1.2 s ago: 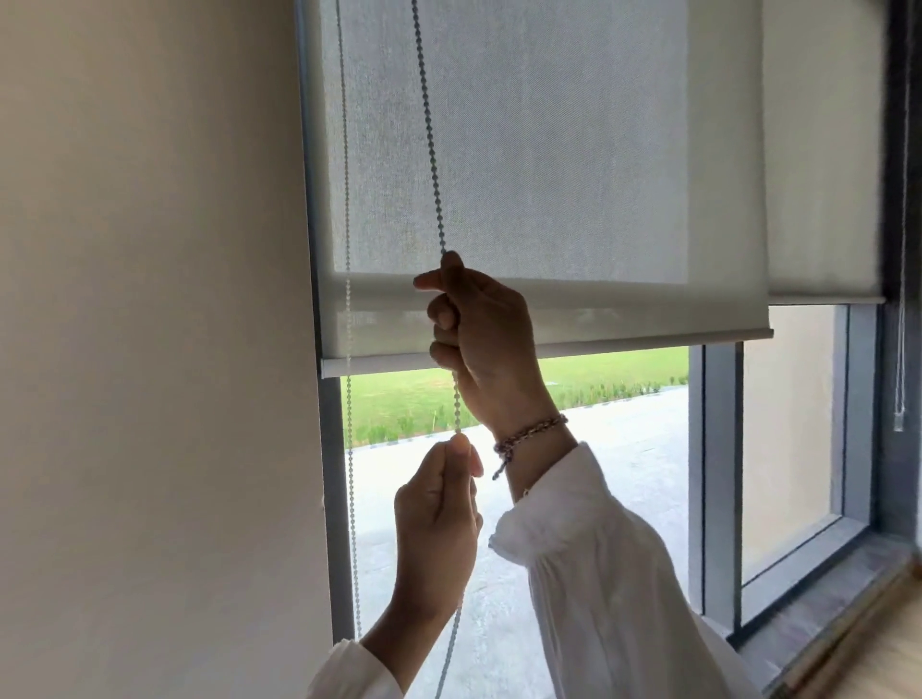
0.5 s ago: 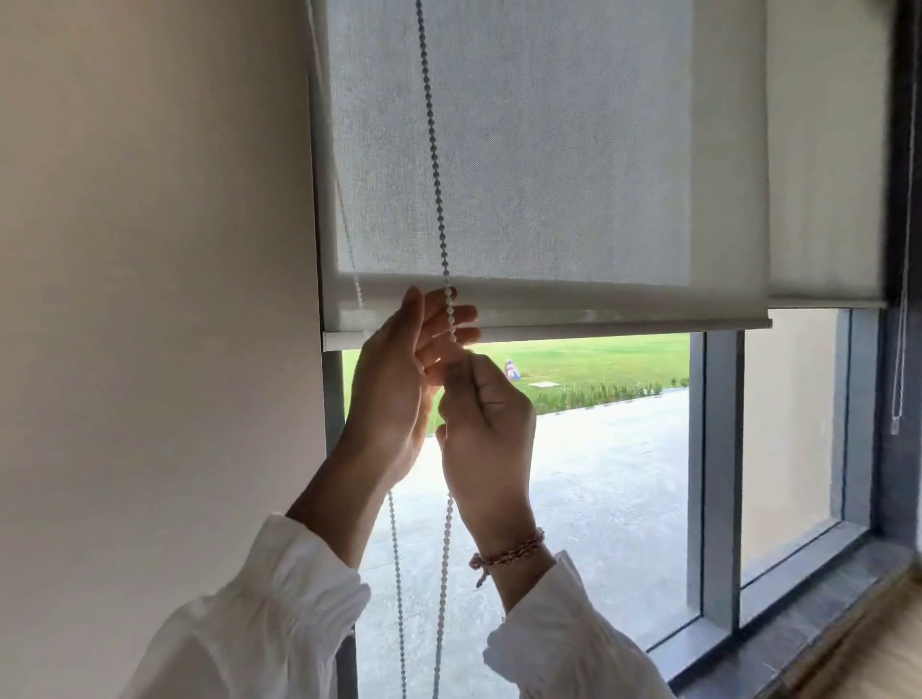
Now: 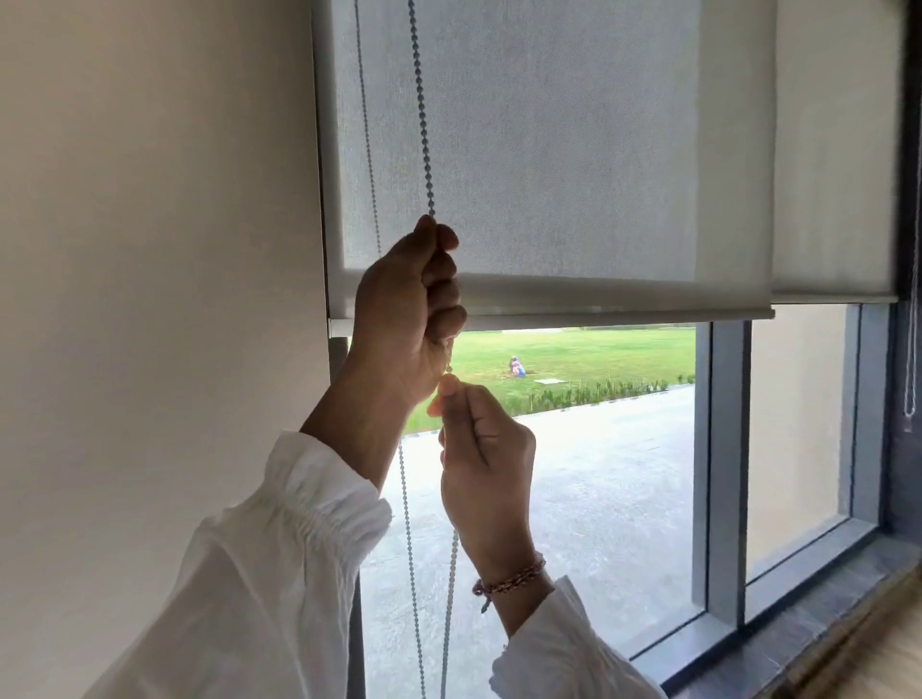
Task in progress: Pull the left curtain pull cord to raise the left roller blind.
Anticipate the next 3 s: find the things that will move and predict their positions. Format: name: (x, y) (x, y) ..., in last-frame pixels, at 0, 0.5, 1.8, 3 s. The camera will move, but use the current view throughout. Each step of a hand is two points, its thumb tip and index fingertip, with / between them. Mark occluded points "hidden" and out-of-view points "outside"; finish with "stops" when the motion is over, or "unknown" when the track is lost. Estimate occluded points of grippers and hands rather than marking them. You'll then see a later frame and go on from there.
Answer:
beaded pull cord: (448, 363) (454, 404) (419, 320) (399, 334)
grey roller blind: (552, 164) (553, 158) (532, 137) (539, 114)
left hand: (433, 225)/(458, 244) (435, 260)/(450, 298) (420, 335)/(429, 379) (400, 350)/(409, 396)
right hand: (453, 380)/(433, 415) (460, 418)/(441, 453) (429, 466)/(411, 494) (403, 480)/(403, 521)

